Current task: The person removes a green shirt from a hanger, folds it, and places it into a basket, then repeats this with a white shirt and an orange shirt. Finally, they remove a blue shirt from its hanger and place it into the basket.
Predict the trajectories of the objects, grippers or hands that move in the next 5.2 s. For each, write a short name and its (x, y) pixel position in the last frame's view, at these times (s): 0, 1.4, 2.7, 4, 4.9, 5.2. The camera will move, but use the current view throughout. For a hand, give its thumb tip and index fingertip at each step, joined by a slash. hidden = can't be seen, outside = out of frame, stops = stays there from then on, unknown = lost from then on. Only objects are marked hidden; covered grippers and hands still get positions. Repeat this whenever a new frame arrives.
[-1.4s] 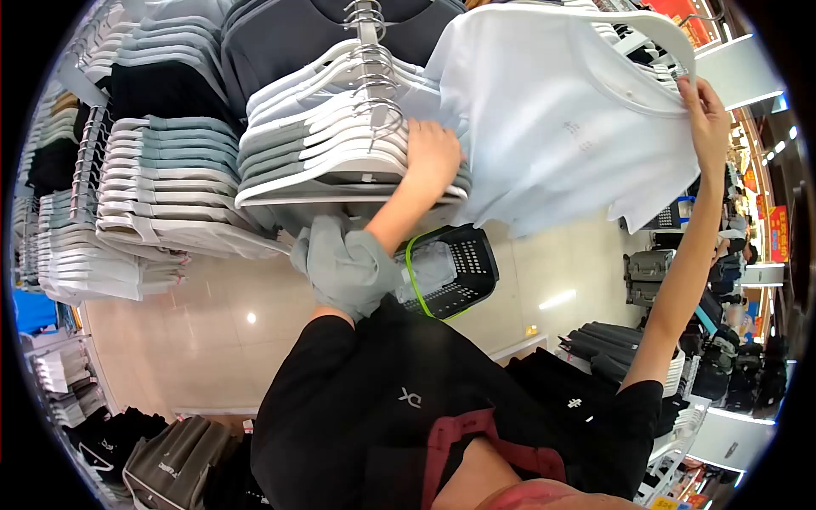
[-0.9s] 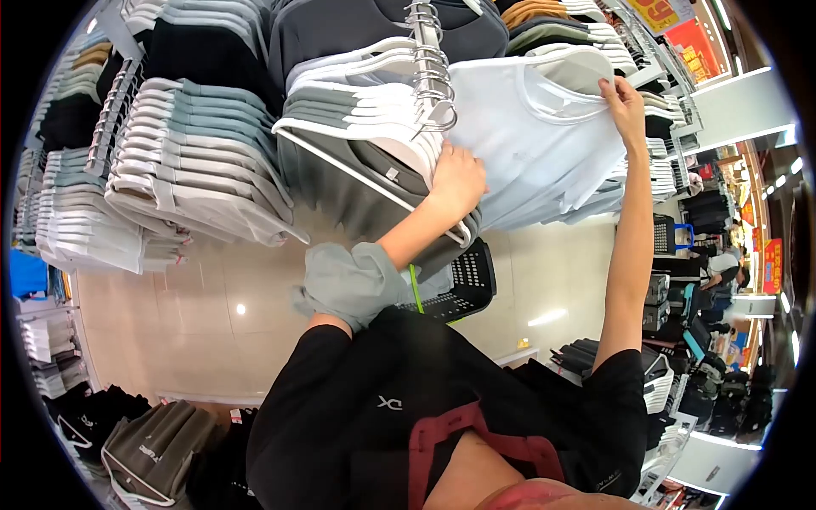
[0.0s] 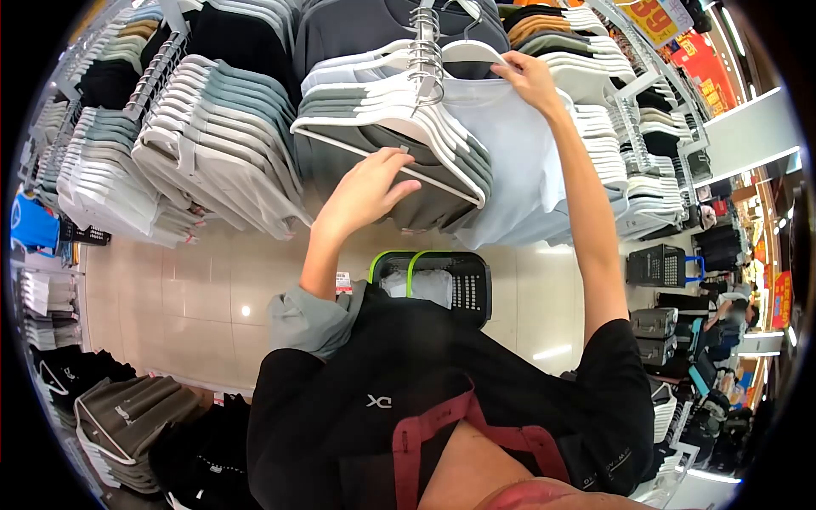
grey-green T-shirt: (312, 320) (324, 261) (377, 367) (530, 325) (465, 334) (501, 351)
white plastic hanger: (398, 134) (418, 117) (485, 182) (563, 274) stops
left hand: (415, 185)/(411, 161) (378, 124)/(379, 119) (418, 169)/(411, 168) (459, 298)/(459, 263) (481, 318)/(481, 270) (494, 317)/(493, 271)
right hand: (494, 68)/(497, 64) (468, 149)/(474, 131) (404, 382)/(396, 363) (632, 272)/(617, 268) (531, 288)/(512, 279) (541, 336)/(503, 299)

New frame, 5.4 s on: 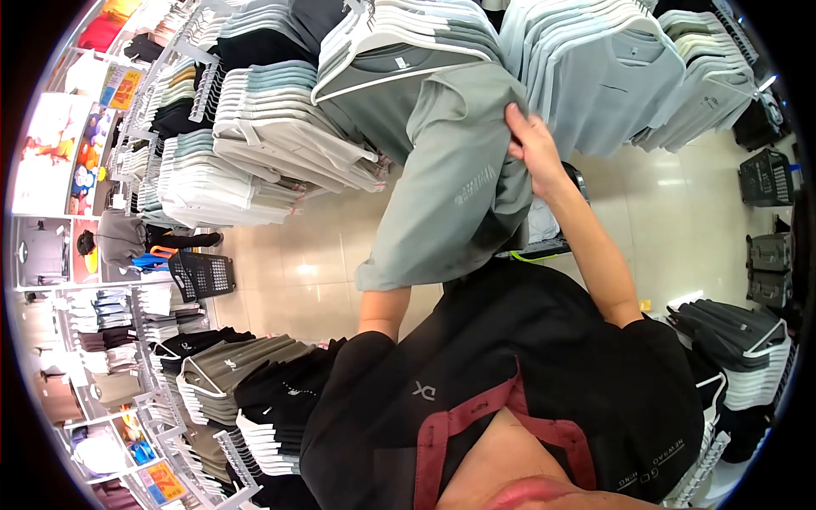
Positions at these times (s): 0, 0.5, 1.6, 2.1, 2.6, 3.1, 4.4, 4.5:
grey-green T-shirt: (453, 178) (449, 153) (545, 138) (549, 143) (554, 143) (500, 146) (462, 181) (462, 181)
left hand: (369, 109)/(371, 78) (372, 101)/(375, 68) (503, 169)/(509, 141) (512, 190)/(518, 189) (513, 170)/(511, 182) (396, 78)/(403, 73) (416, 104)/(414, 98) (411, 103)/(409, 98)
right hand: (507, 103)/(495, 125) (584, 78)/(552, 89) (607, 88)/(575, 104) (604, 98)/(576, 114) (614, 111)/(589, 116) (580, 159)/(565, 168) (509, 155)/(511, 153) (525, 140)/(530, 143)

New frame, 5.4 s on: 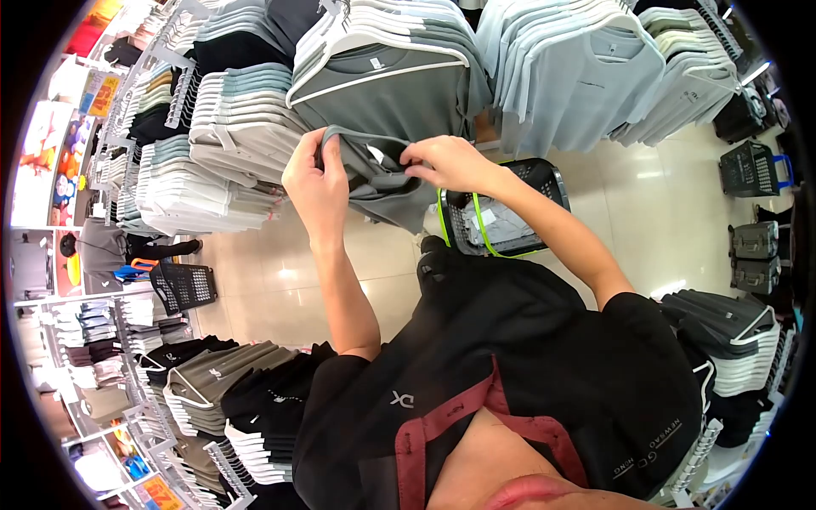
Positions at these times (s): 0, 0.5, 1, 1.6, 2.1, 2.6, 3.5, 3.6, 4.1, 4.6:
grey-green T-shirt: (385, 181) (360, 218) (347, 206) (367, 183) (385, 171) (392, 157) (434, 173) (434, 173) (421, 168) (412, 157)
white plastic hanger: (372, 55) (362, 54) (371, 52) (405, 28) (520, 58) (533, 80) (435, 109) (434, 109) (445, 111) (397, 107)
left hand: (332, 137)/(332, 136) (294, 170)/(298, 169) (291, 165)/(296, 167) (318, 135)/(321, 136) (342, 100)/(343, 102) (356, 71)/(350, 68) (404, 68)/(400, 63) (404, 70)/(398, 64) (387, 70)/(384, 66) (300, 98)/(304, 100)
right hand: (412, 171)/(411, 163) (418, 53)/(416, 31) (435, 41)/(437, 34) (508, 39)/(510, 43) (624, 102)/(620, 102) (645, 122)/(643, 120) (522, 120)/(522, 114) (523, 120)/(521, 108) (462, 177)/(448, 167) (522, 128)/(520, 122)

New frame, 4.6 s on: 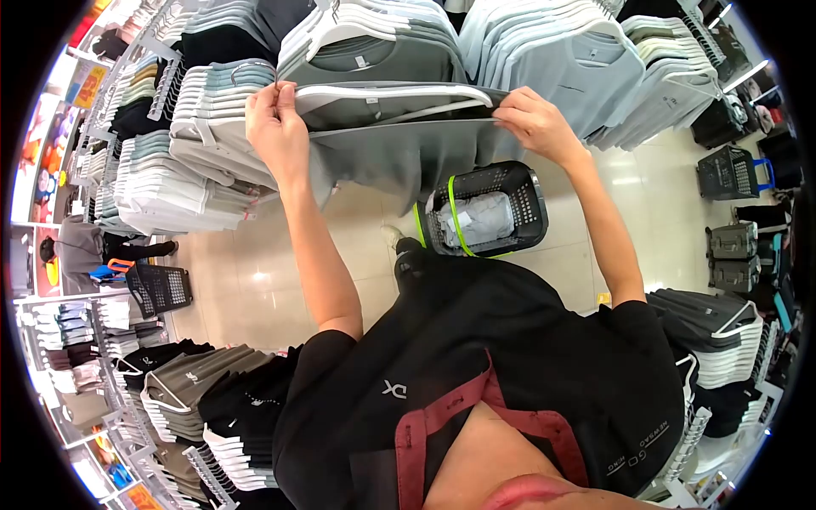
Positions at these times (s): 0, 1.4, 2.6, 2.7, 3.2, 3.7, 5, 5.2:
grey-green T-shirt: (395, 147) (435, 128) (423, 124) (420, 127) (397, 134) (380, 121) (370, 101) (370, 101)
white plastic hanger: (383, 97) (432, 28) (409, 26) (404, 35) (362, 44) (343, 39) stops
left hand: (287, 86)/(291, 87) (351, 78)/(338, 71) (323, 87)/(312, 89) (319, 97)/(309, 98) (297, 101)/(291, 103) (290, 77)/(285, 78) (263, 90)/(260, 82) (256, 81)/(256, 72)
right hand: (503, 123)/(502, 117) (517, 49)/(524, 21) (519, 51)/(522, 39) (517, 53)/(520, 41) (468, 49)/(469, 47) (415, 39)/(419, 38) (433, 46)/(445, 37) (442, 47)/(455, 40)

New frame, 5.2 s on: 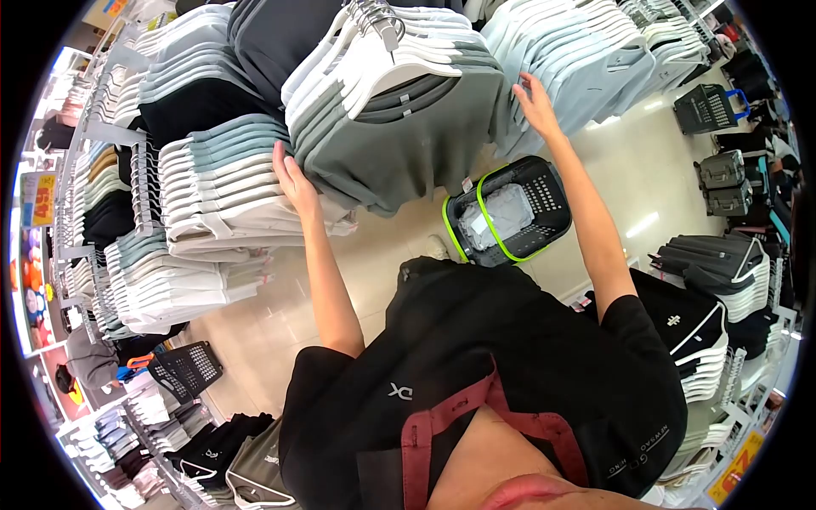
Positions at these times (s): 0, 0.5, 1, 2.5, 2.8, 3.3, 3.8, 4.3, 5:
black shopping basket with green handles: (507, 213) (507, 213) (507, 213) (506, 216) (500, 218) (498, 219) (493, 228) (499, 233) (550, 225)
left hand: (291, 157)/(281, 142) (285, 141)/(291, 123) (272, 121)/(285, 107) (403, 233)/(398, 230) (369, 266)/(371, 266) (389, 269)/(387, 269) (409, 267)/(406, 269) (446, 257)/(437, 255) (497, 267)/(491, 266)
right hand: (515, 85)/(520, 73) (503, 49)/(486, 53) (486, 28)/(471, 38) (509, 247)/(516, 248) (503, 248)/(516, 242) (499, 251)/(509, 243) (511, 251)/(511, 257) (539, 248)/(537, 255) (598, 217)/(595, 229)

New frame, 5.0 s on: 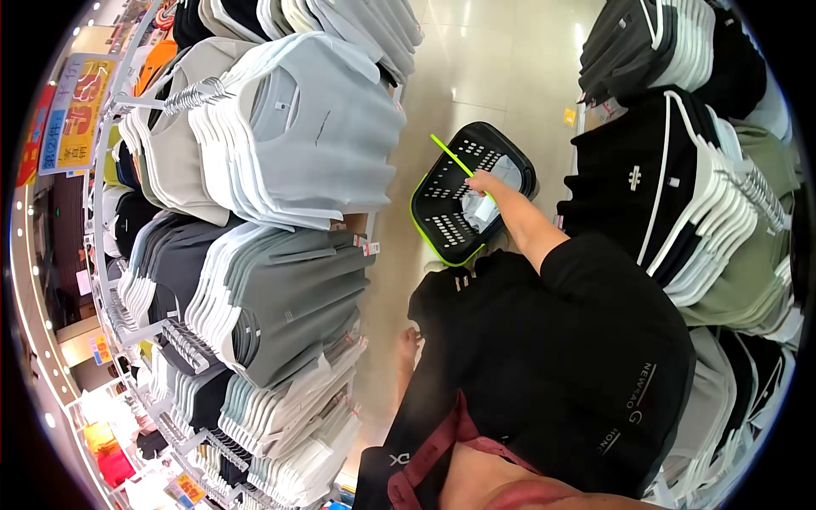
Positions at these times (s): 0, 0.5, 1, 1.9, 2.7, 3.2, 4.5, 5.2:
black shopping basket with green handles: (473, 194) (462, 126) (441, 87) (464, 82) (470, 64) (480, 48) (492, 79) (492, 79)
folded light grey garment with tag: (491, 194) (491, 194) (491, 194) (491, 194) (491, 194) (491, 194) (484, 87) (482, 84)
left hand: (414, 328)/(416, 326) (413, 279)/(419, 280) (380, 176)/(383, 178) (491, 143)/(490, 153) (445, 126)/(446, 129) (478, 80)/(477, 86) (457, 119)/(456, 124) (464, 121)/(463, 127)
right hand: (464, 180)/(475, 188) (463, 109)/(479, 115) (453, 66)/(468, 71) (471, 60)/(478, 61) (478, 47)/(487, 46) (497, 12)/(497, 9) (473, 109)/(472, 110) (476, 107)/(472, 106)

